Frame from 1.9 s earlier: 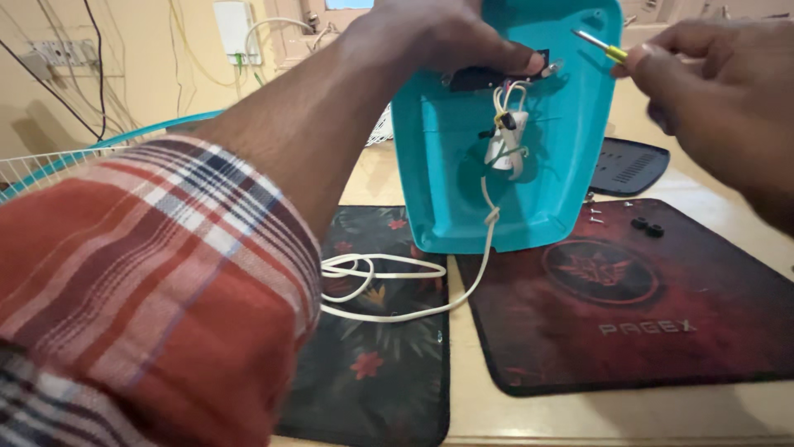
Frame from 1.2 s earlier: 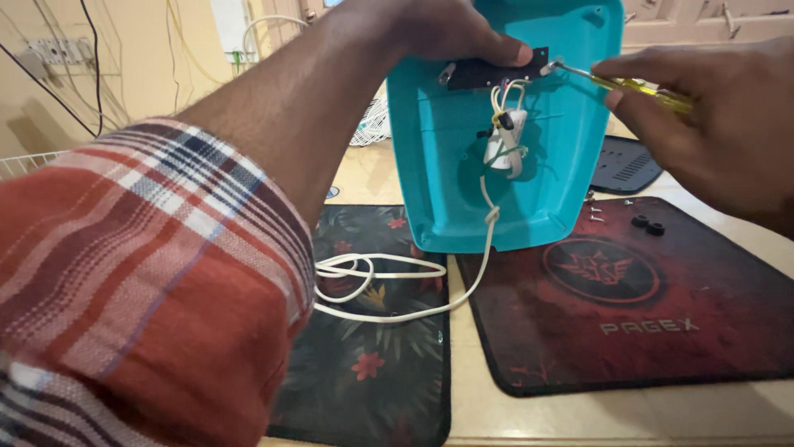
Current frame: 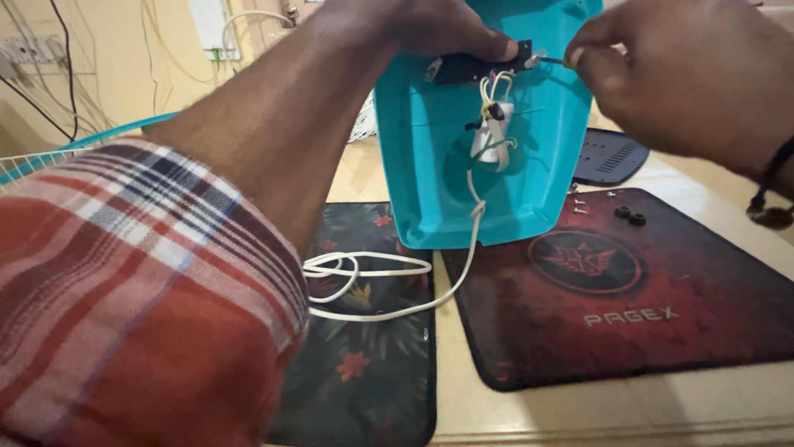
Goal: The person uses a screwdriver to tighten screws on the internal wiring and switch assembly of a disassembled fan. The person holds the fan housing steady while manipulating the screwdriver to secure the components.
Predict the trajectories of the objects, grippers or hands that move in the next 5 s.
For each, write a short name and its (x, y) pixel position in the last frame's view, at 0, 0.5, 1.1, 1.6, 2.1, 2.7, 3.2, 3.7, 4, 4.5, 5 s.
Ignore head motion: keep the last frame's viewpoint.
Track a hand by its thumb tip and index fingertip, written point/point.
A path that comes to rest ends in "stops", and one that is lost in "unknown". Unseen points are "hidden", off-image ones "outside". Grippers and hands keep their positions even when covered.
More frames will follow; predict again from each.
yellow-handled screwdriver: (588, 67) (579, 87) (586, 86) (599, 88) (601, 96) (602, 91) (592, 84) (601, 85) (589, 83) (581, 92) (575, 93)
left hand: (516, 56)/(478, 43) (512, 55)/(472, 40) (507, 54)/(470, 37) (509, 74)/(471, 23) (510, 82)/(470, 26) (509, 82)/(468, 21) (507, 74)/(471, 25) (520, 78)/(480, 16) (517, 77)/(486, 15) (525, 83)/(477, 24) (530, 76)/(478, 12)
right hand: (594, 52)/(577, 54) (592, 73)/(558, 97) (602, 75)/(560, 99) (592, 97)/(587, 86) (588, 113)/(580, 79) (587, 102)/(579, 80) (590, 94)/(581, 76) (594, 94)/(580, 81) (595, 93)/(586, 82) (579, 94)/(568, 85) (586, 82)/(555, 107)

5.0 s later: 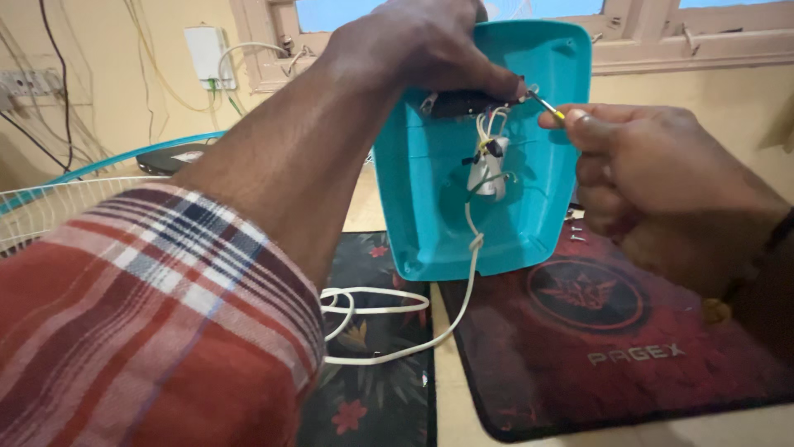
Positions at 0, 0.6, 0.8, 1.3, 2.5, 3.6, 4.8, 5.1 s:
yellow-handled screwdriver: (566, 120) (609, 110) (616, 89) (590, 119) (602, 104) (583, 97) (577, 128) (675, 111)
left hand: (520, 104)/(468, 40) (516, 106)/(470, 61) (510, 94)/(470, 39) (510, 97)/(466, 48) (510, 99)/(465, 51) (511, 91)/(476, 35) (506, 76)/(454, 32) (471, 44)/(447, 37)
right hand: (576, 111)/(546, 134) (619, 103)/(583, 126) (629, 94)/(630, 89) (587, 127)/(584, 112) (604, 119)/(593, 99) (589, 104)/(586, 99) (597, 131)/(574, 151) (683, 126)/(671, 125)

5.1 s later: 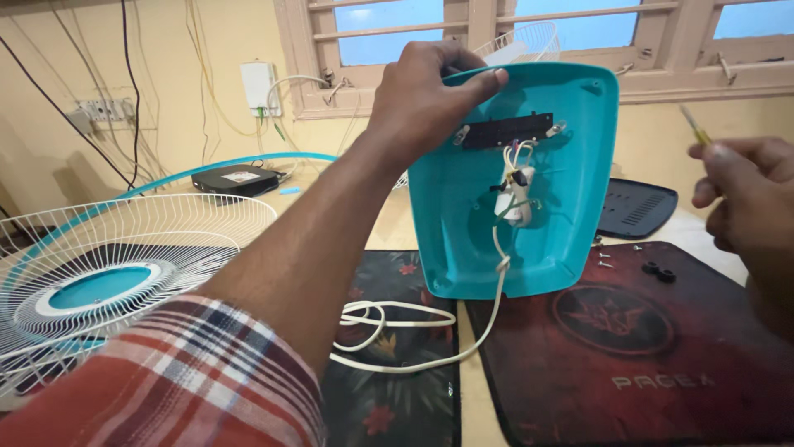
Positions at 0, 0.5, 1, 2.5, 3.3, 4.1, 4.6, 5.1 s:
yellow-handled screwdriver: (706, 142) (628, 248) (599, 263) (650, 199) (532, 148) (515, 168) (515, 168) (517, 160)
left hand: (499, 82)/(476, 75) (465, 101)/(458, 72) (455, 122)/(451, 73) (445, 153)/(448, 73) (455, 140)/(442, 78) stops
right hand: (716, 157)/(703, 155) (632, 260)/(635, 257) (612, 280)/(619, 269) (657, 217)/(668, 210) (533, 167)/(532, 142) (508, 182)/(502, 152) (508, 181)/(500, 152) (511, 174)/(502, 148)

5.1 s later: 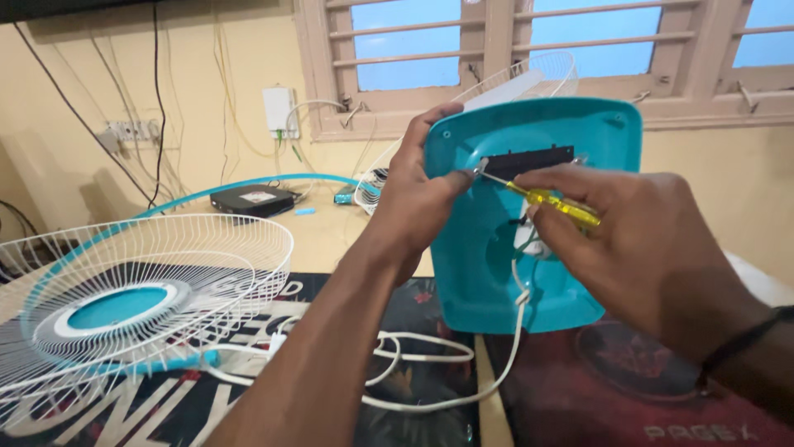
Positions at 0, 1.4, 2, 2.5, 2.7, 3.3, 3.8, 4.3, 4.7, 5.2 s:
yellow-handled screwdriver: (541, 197) (511, 197) (506, 199) (516, 195) (528, 192) (538, 178) (546, 195) (519, 200) (509, 200) (511, 198)
right hand: (534, 212)/(525, 184) (514, 199)/(513, 195) (519, 200)/(506, 206) (515, 214)/(531, 197) (523, 210)/(546, 205) (534, 188)/(555, 186) (531, 203)/(524, 171) (517, 200)/(497, 182) (517, 200)/(496, 196) (532, 196)/(513, 194)

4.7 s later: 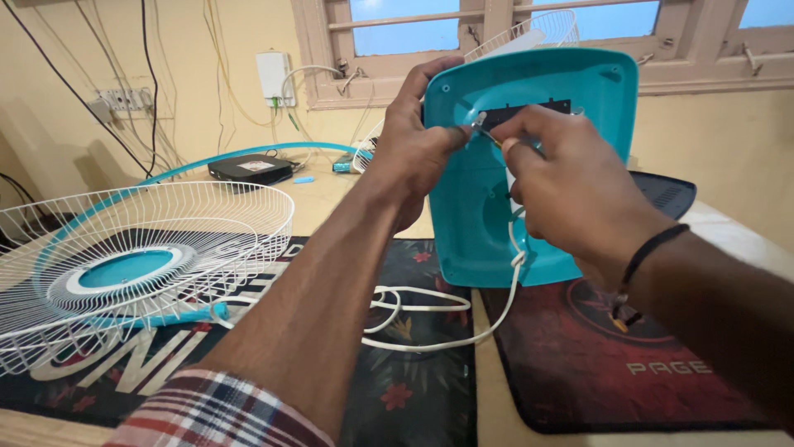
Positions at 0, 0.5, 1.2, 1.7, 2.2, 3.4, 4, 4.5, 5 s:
yellow-handled screwdriver: (505, 149) (507, 148) (531, 148) (526, 149) (505, 152) (532, 149) (509, 145) (508, 152) (517, 146)
right hand: (512, 148)/(493, 146) (528, 146)/(508, 144) (520, 149)/(509, 130) (519, 151)/(508, 137) (516, 146)/(494, 150) (517, 158)/(509, 136) (507, 141)/(501, 135) (512, 137)/(498, 145) (534, 137)/(502, 152)

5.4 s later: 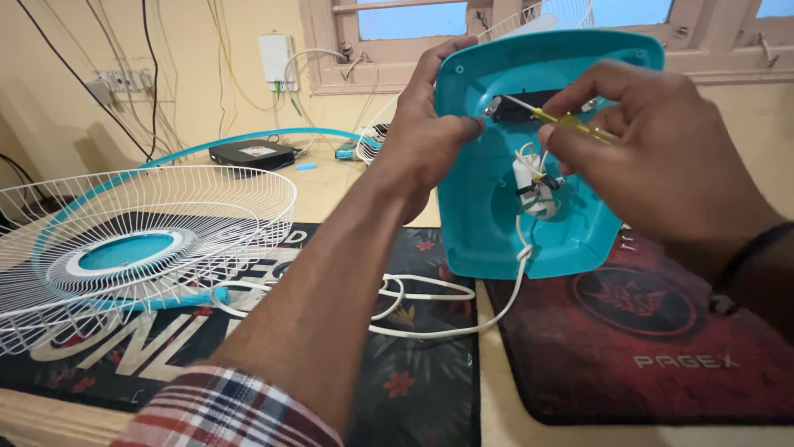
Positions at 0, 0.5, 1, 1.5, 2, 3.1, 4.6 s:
yellow-handled screwdriver: (562, 122) (548, 134) (545, 132) (516, 137) (544, 135) stops
right hand: (553, 141)/(562, 123) (537, 145)/(534, 121) (534, 140)/(532, 129) (518, 146)/(517, 144) (558, 118)/(559, 136) (535, 145)/(529, 120) (561, 118)/(561, 138)

